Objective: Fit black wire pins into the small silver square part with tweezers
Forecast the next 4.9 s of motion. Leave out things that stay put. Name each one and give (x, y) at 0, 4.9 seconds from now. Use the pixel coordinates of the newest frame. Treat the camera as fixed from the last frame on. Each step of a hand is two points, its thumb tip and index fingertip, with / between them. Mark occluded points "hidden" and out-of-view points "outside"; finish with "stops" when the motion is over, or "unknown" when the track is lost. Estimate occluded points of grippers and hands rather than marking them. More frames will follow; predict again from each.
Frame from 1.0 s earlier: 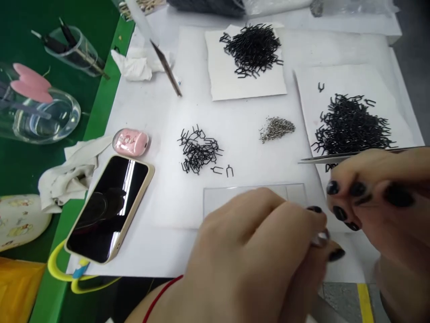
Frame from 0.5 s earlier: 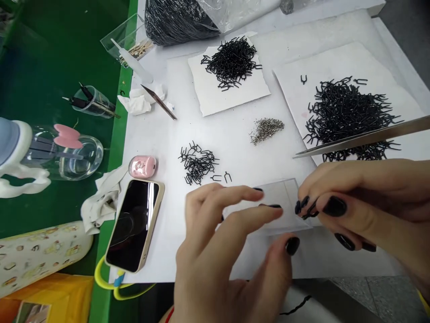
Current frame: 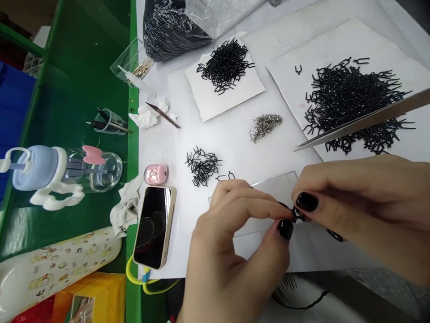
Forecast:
metal tweezers: (368, 118) (294, 202)
left hand: (277, 221)/(299, 222) (253, 214)/(247, 204)
right hand: (295, 206)/(308, 231) (275, 209)/(278, 210)

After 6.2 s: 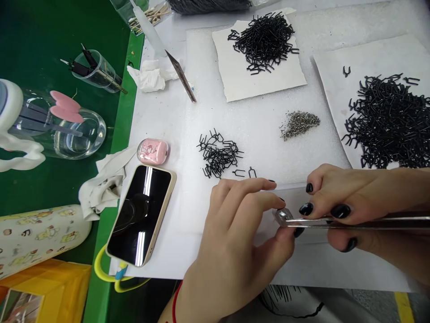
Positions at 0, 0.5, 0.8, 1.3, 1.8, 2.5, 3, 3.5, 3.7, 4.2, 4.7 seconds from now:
metal tweezers: (359, 223) (357, 225) (356, 226) (357, 221) (361, 219) (390, 146) (380, 145) (375, 146) (373, 147) (386, 149) (367, 234)

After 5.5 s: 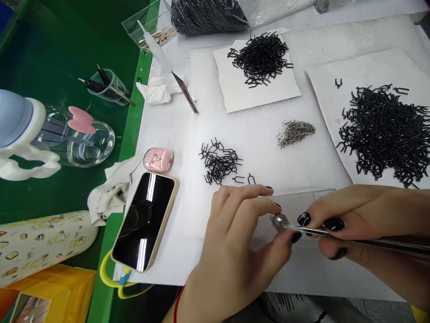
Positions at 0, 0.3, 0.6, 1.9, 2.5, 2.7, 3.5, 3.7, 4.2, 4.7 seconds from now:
metal tweezers: (359, 240) (356, 239) (354, 240) hidden (355, 242) (354, 243) (355, 243) (356, 244) (357, 245) (363, 151)
right hand: (330, 268)/(325, 247) (356, 317)/(320, 253) (330, 259)/(329, 254) unknown

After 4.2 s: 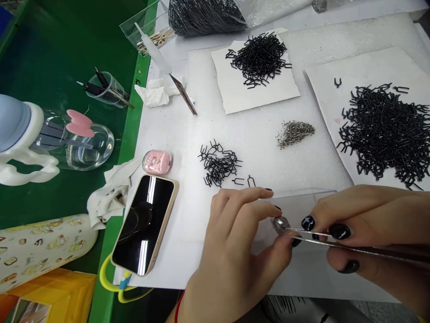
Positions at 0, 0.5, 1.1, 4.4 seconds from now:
metal tweezers: (359, 248) (364, 152) (356, 155) hidden
right hand: (331, 253)/(341, 266) (322, 154)/(330, 149) (303, 155)/(306, 150) unknown

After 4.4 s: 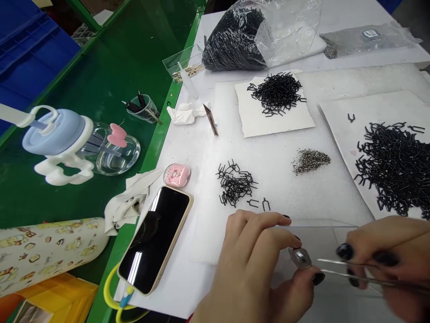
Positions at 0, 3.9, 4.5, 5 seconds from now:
small silver square part: (300, 257) (324, 253) stops
pair of black forked wire pins: (259, 204) (346, 254) (346, 251) (351, 250)
left hand: (303, 260)/(299, 252) (326, 272)/(341, 257) (324, 270)/(348, 264) (322, 268)/(345, 269)

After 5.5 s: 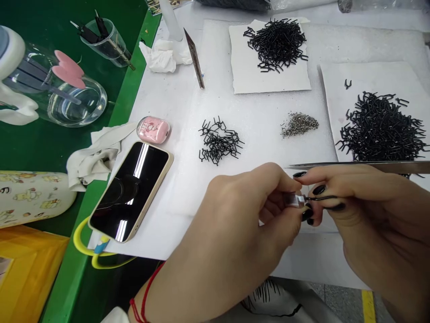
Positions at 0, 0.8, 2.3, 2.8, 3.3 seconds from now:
metal tweezers: (366, 167) (362, 169) hidden (413, 163) (421, 166)
small silver square part: (297, 200) (298, 201) (295, 207) (285, 204) (292, 203)
pair of black forked wire pins: (320, 198) (322, 199) hidden (353, 204) (359, 252)
left hand: (290, 211)/(309, 206) (290, 209)/(306, 206) (290, 215)/(303, 214) (264, 202)/(284, 198) (301, 269)/(337, 251)

